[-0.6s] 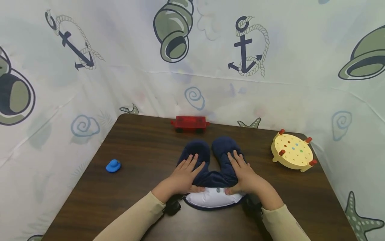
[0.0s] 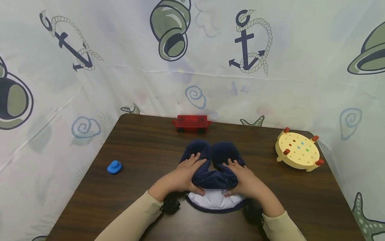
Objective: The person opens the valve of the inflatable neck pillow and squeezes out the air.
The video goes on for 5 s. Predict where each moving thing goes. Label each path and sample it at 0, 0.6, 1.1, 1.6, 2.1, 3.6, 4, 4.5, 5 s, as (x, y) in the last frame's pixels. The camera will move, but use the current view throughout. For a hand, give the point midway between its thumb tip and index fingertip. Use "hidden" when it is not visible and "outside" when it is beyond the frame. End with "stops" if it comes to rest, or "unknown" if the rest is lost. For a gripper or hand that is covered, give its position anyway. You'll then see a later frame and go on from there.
left hand: (200, 177) (201, 176) (200, 176) (200, 168) (203, 172) (203, 160) (200, 169) (202, 169) (200, 163)
right hand: (219, 177) (219, 176) (219, 177) (224, 169) (217, 175) (222, 165) (221, 163) stops

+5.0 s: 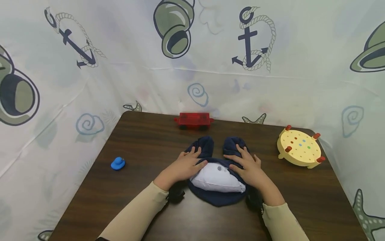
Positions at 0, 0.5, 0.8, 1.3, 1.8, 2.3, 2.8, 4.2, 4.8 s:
left hand: (202, 160) (206, 161) (205, 160) (200, 167) (199, 160) (207, 172) (207, 172) (200, 154) (188, 142)
right hand: (222, 161) (222, 169) (220, 169) (231, 170) (223, 176) (224, 180) (223, 182) (247, 158) (250, 156)

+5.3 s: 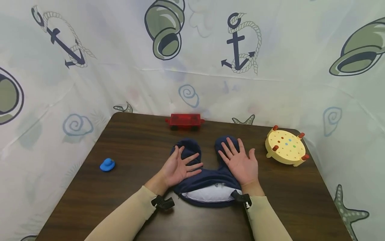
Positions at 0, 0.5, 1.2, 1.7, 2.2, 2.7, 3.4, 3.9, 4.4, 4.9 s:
navy inflatable neck pillow: (209, 176) (209, 175) (208, 175) (208, 175) (210, 174) (209, 177) (211, 176) (209, 174) (211, 169) (212, 170)
left hand: (176, 146) (175, 144) (176, 146) (178, 146) (186, 151) (193, 169) (197, 167) (197, 166) (205, 177) (206, 179)
right hand: (241, 141) (238, 144) (239, 145) (238, 144) (226, 151) (214, 173) (214, 174) (220, 171) (218, 177) (212, 180)

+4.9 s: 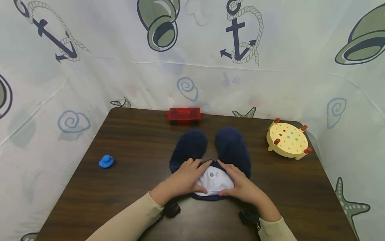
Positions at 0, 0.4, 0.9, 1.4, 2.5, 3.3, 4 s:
navy inflatable neck pillow: (211, 167) (213, 169) (213, 170) (212, 173) (211, 173) (209, 175) (209, 176)
left hand: (205, 176) (204, 179) (206, 168) (199, 170) (198, 168) (199, 178) (199, 177)
right hand: (211, 177) (212, 181) (217, 171) (218, 169) (214, 170) (208, 179) (208, 179)

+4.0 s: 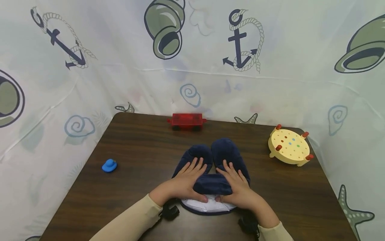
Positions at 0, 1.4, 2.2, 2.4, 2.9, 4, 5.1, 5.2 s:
left hand: (202, 181) (198, 166) (204, 187) (204, 186) (204, 181) (201, 179) unknown
right hand: (211, 183) (220, 175) (207, 186) (206, 185) (208, 180) (211, 174) (226, 165) (220, 168)

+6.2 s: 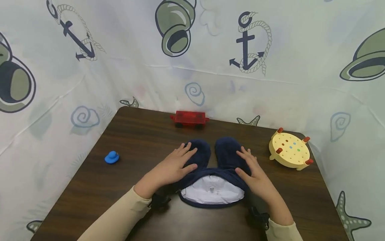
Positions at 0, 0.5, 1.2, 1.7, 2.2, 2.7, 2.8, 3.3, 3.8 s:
left hand: (194, 161) (199, 177) (202, 168) (204, 167) (204, 173) (205, 172) (205, 171) (205, 172) (201, 160)
right hand: (227, 162) (215, 173) (214, 168) (217, 167) (214, 171) (214, 170) (214, 170) (214, 171) (223, 156)

